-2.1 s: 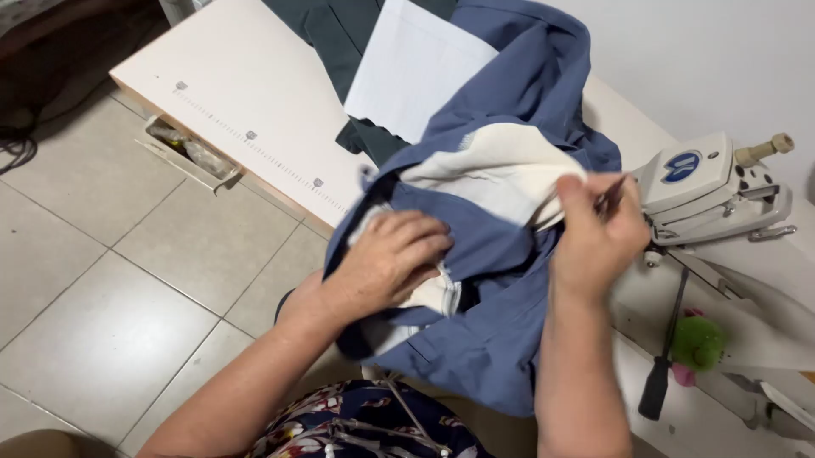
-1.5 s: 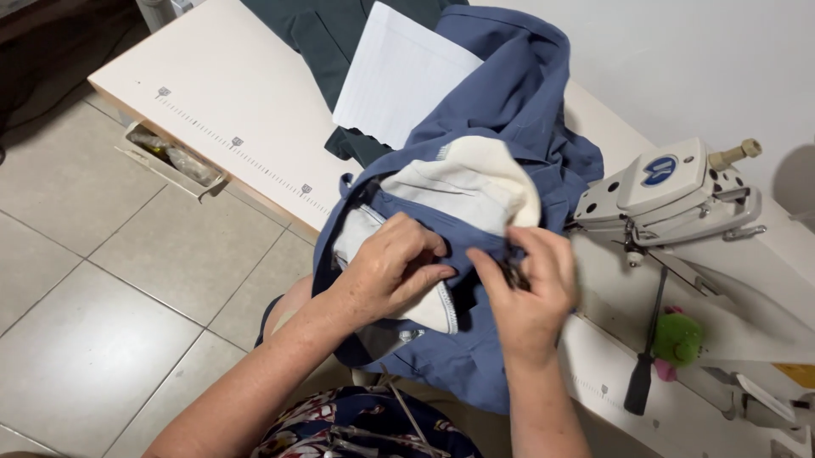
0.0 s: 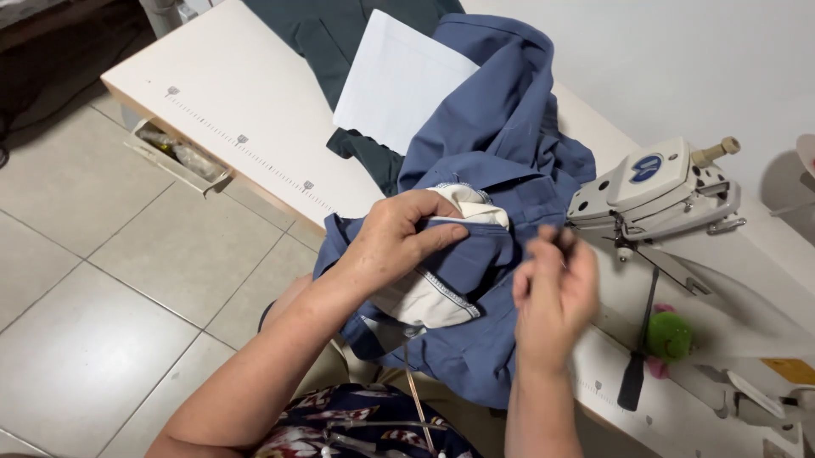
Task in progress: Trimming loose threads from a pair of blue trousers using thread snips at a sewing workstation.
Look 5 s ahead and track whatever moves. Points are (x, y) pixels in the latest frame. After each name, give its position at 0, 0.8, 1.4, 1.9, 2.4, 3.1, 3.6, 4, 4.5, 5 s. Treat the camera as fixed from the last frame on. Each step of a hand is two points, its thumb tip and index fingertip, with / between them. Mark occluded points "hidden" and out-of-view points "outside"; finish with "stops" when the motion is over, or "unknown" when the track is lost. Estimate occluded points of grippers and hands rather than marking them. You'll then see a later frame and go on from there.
black thread snips: (560, 242) (482, 258) (485, 256) (487, 257) (488, 255) (489, 249) (488, 252) (496, 243) (494, 253) (473, 266)
left hand: (465, 230)/(463, 219) (456, 215)/(462, 221) (459, 218)/(464, 223) (469, 233)/(471, 223) (470, 233)/(470, 223) (471, 229)/(472, 219) (469, 229)/(473, 223) (475, 236)/(487, 236) (466, 264)/(470, 244) (454, 248)/(450, 236)
right hand: (544, 239)/(543, 238) (469, 255)/(458, 251) (471, 253)/(460, 251) (474, 256)/(464, 256) (475, 254)/(464, 254) (476, 246)/(466, 246) (477, 249)/(467, 253) (485, 240)/(472, 262) (482, 247)/(473, 273) (387, 410)/(376, 414)

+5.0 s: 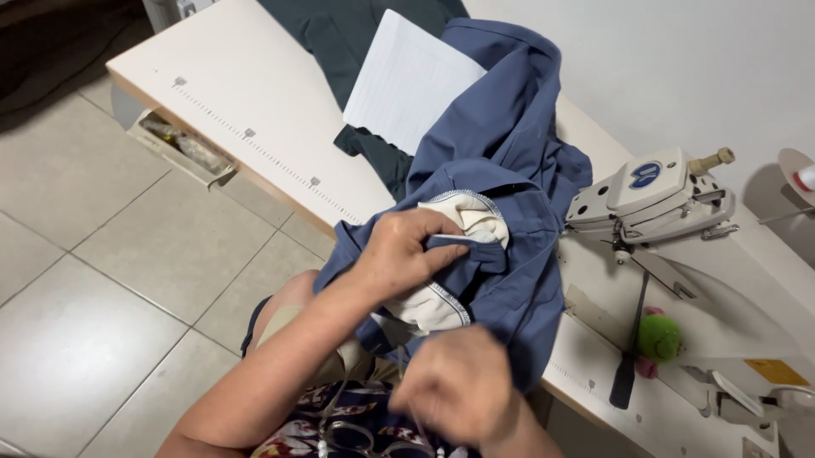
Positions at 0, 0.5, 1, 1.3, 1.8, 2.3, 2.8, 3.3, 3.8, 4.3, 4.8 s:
black thread snips: (484, 264) (463, 278) (477, 281) (478, 279) (482, 278) (486, 277) (490, 279) (499, 265) (495, 276) (500, 262) (511, 253)
left hand: (464, 246)/(461, 235) (444, 262)/(451, 252) (452, 263)/(461, 254) (457, 269)/(466, 251) (460, 267)/(471, 253) (465, 268)/(473, 257) (467, 271)/(476, 257) (470, 275)/(480, 266) (470, 271)/(480, 262) (467, 283)/(481, 275) (407, 265)/(395, 243)
right hand: (409, 398)/(393, 403) (449, 276)/(435, 283) (463, 280)/(454, 280) (464, 277)/(455, 287) (470, 277)/(460, 292) (472, 275)/(464, 287) (476, 279)/(466, 289) (488, 265)/(478, 290) (480, 275)/(470, 296) (490, 265)/(474, 284) (489, 240)/(483, 254)

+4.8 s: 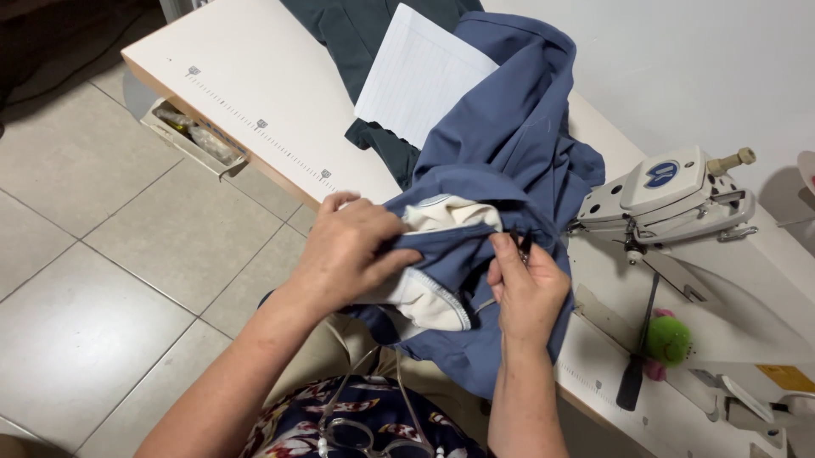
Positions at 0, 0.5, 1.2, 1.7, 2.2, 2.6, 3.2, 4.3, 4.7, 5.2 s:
blue trousers: (490, 191) (491, 189) (494, 188) (496, 188) (496, 189) (494, 191) (495, 189) (493, 189) (491, 188) (473, 195)
black thread snips: (522, 248) (462, 270) (471, 272) (474, 267) (477, 270) (474, 269) (477, 269) (481, 264) (508, 262) (498, 266)
left hand: (416, 258)/(405, 235) (434, 260)/(442, 246) (443, 260)/(453, 247) (449, 262)/(457, 254) (447, 272)/(461, 260) (443, 270)/(461, 265) (444, 266)/(464, 260) (447, 266)/(470, 258) (440, 290)/(458, 224) (365, 246)/(377, 238)
right hand: (499, 234)/(493, 249) (449, 272)/(435, 277) (457, 275)/(446, 281) (460, 269)/(451, 279) (462, 270)/(455, 298) (460, 271)/(452, 298) (463, 272)/(453, 291) (463, 262)/(449, 278) (487, 258)/(478, 280) (480, 270)/(466, 288)

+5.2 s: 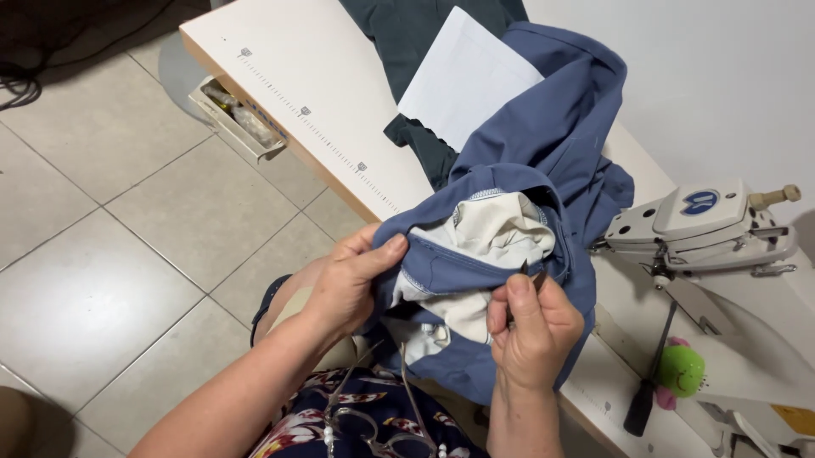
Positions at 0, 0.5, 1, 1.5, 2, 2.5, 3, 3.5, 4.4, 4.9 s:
blue trousers: (516, 204) (519, 209) (531, 206) (535, 207) (545, 217) (536, 229) (526, 223) (510, 230) (513, 239) (514, 237)
black thread snips: (534, 276) (566, 307) (604, 315) (582, 333) (557, 352) (587, 303) (562, 274) (658, 325) (488, 322) (489, 319)
left hand: (404, 243)/(415, 237) (425, 242)/(435, 255) (458, 235)/(458, 252) (481, 256)/(484, 247) (474, 259)/(489, 280) (464, 263)/(485, 285) (452, 228)/(458, 259) (417, 225)/(433, 238) (436, 272)/(451, 295) (440, 278)/(452, 305)
right hand: (516, 278)/(498, 295) (547, 315)/(531, 337) (586, 325)/(559, 339) (652, 314)/(634, 308) (521, 319)/(538, 307) (550, 292)/(546, 295) (534, 257)/(531, 264) (613, 306)/(589, 316) (475, 328)/(460, 317) (478, 325)/(461, 315)

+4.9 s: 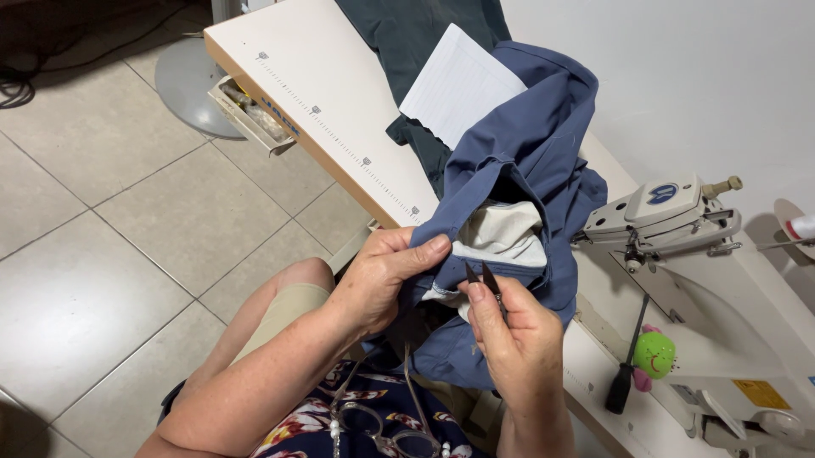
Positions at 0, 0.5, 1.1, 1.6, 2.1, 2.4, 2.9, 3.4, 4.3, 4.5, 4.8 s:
blue trousers: (509, 206) (512, 204) (516, 204) (511, 201) (509, 202) (505, 202) (506, 199) (509, 200) (514, 207) (516, 212) (539, 214)
black thread snips: (486, 285) (485, 270) (503, 271) (588, 290) (494, 293) (495, 293) (507, 281) (527, 267) (636, 270) (613, 301) hidden
left hand: (446, 243)/(456, 268) (454, 252)/(446, 273) (468, 248)/(461, 264) (457, 233)/(459, 250) (446, 233)/(465, 270) (447, 232)/(462, 278) (456, 239)/(472, 281) (467, 243)/(448, 276) (479, 287)/(486, 250) (426, 188)/(470, 176) (523, 168)/(524, 165)
right hand: (478, 289)/(461, 284) (480, 275)/(459, 289) (502, 271)/(482, 279) (576, 291)/(556, 302) (484, 295)/(475, 282) (484, 295)/(474, 283) (498, 282)/(479, 283) (526, 272)/(505, 277) (633, 235)/(632, 220) (599, 295)/(613, 299) (592, 305)/(612, 304)

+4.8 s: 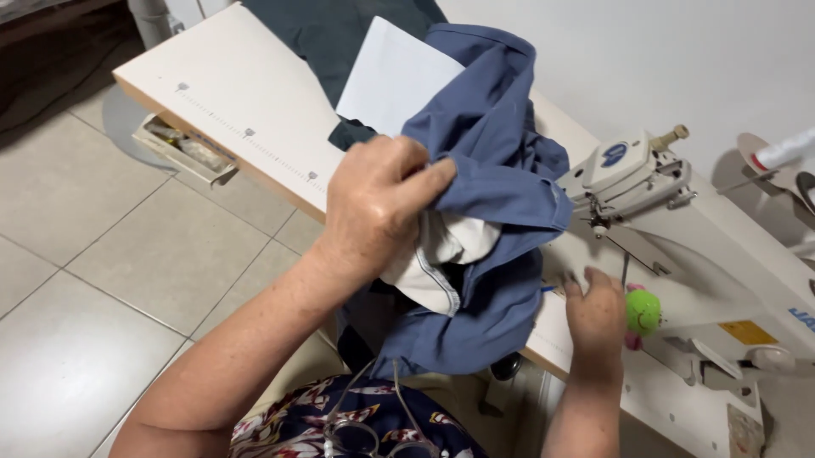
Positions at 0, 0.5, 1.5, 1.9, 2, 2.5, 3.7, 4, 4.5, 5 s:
blue trousers: (471, 204) (490, 102) (450, 150) (453, 152) (457, 158) (459, 152) (450, 164) (449, 156) (453, 158) (461, 156)
left hand: (447, 159)/(445, 157) (596, 105)/(557, 91) (406, 247)/(410, 238) (427, 254)/(431, 244) (429, 263)/(429, 255) (468, 288)/(424, 285) (403, 299)/(397, 316) (403, 282)/(401, 286) (431, 300)/(430, 285) (442, 231)/(461, 257)
right hand: (569, 274)/(589, 269) (436, 296)/(469, 322) (416, 284)/(449, 265) (443, 287)/(473, 273) (475, 278)/(473, 270) (481, 289)/(475, 284) (435, 319)/(459, 339) (437, 316)/(448, 312) (415, 320)/(444, 304) (430, 311)/(481, 329)

